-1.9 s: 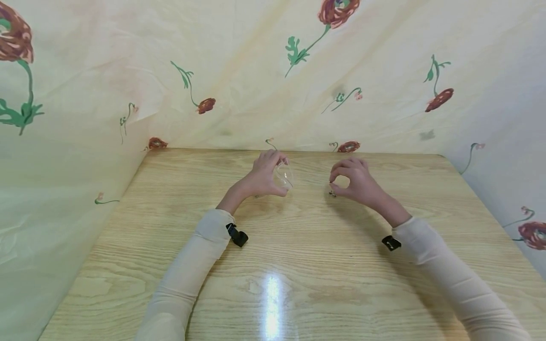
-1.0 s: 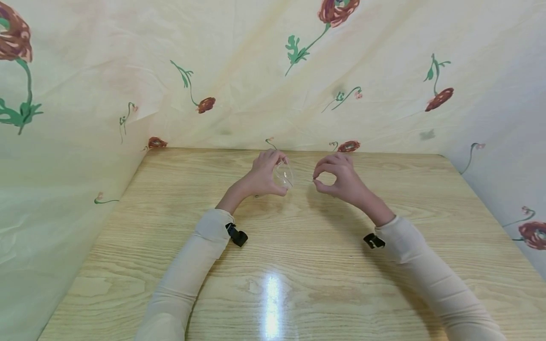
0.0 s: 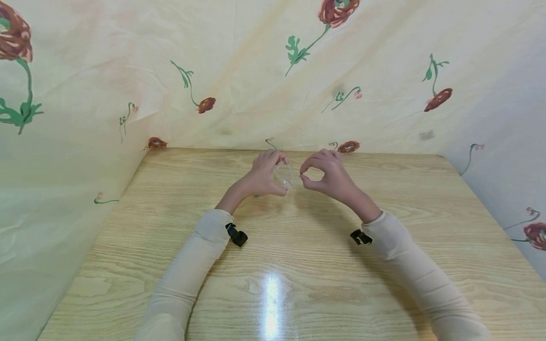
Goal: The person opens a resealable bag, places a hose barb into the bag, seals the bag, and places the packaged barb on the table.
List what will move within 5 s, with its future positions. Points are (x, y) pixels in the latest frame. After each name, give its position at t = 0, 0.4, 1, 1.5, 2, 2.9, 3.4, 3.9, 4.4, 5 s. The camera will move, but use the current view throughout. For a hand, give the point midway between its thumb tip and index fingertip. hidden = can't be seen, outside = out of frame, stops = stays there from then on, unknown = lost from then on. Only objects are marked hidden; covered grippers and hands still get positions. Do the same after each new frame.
right hand: (310, 176) (304, 173) (297, 172) (300, 173) (313, 174) (337, 186) (343, 193) stops

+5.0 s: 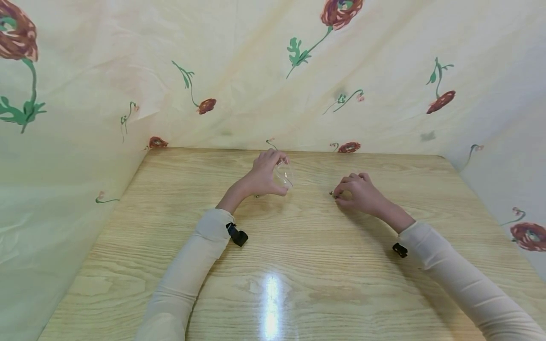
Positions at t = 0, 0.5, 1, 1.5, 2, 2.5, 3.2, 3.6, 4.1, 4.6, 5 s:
small metal hose barb: (334, 197) (335, 198) (335, 199) (334, 197) (329, 193) (323, 185) (310, 172) (306, 164) (301, 155) (294, 161) (290, 164)
right hand: (345, 199) (346, 200) (345, 201) (345, 199) (340, 194) (333, 186) (319, 173) (314, 165) (310, 158) (303, 162) (299, 166)

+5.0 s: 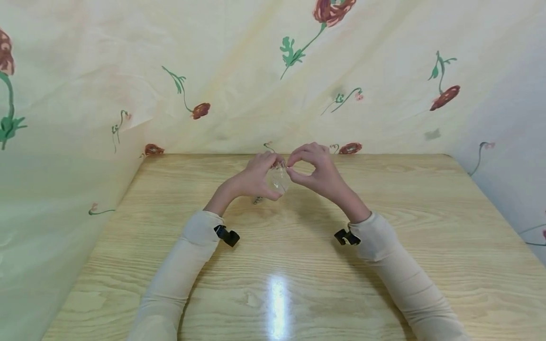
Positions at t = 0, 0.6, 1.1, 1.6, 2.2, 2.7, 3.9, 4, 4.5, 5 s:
right hand: (296, 169) (294, 172) (295, 170) (300, 167) (318, 174) (332, 183) (345, 197) (345, 197) (346, 200) (349, 201)

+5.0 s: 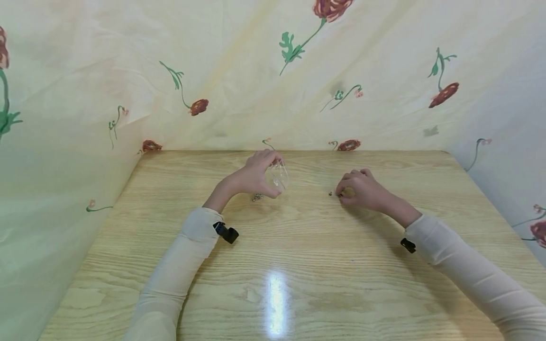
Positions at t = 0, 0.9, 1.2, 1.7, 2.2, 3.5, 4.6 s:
small metal hose barb: (339, 196) (342, 197) (341, 198) (336, 194) (330, 187) (308, 169) (290, 169)
right hand: (348, 198) (352, 199) (352, 200) (349, 196) (342, 189) (319, 172) (301, 170)

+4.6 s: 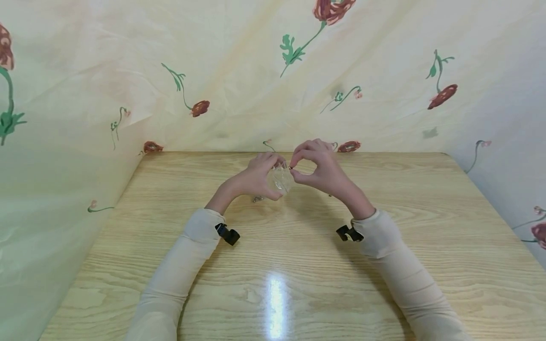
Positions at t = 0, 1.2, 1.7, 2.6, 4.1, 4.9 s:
right hand: (301, 170) (299, 173) (303, 174) (326, 180) (341, 196) (339, 198)

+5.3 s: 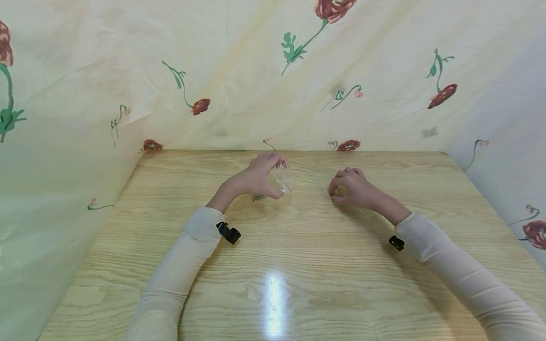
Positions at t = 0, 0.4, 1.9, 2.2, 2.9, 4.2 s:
small metal hose barb: (331, 196) (331, 196) (329, 196) (328, 194) (322, 187) (302, 176)
right hand: (340, 197) (340, 197) (340, 197) (340, 195) (332, 189) (312, 178)

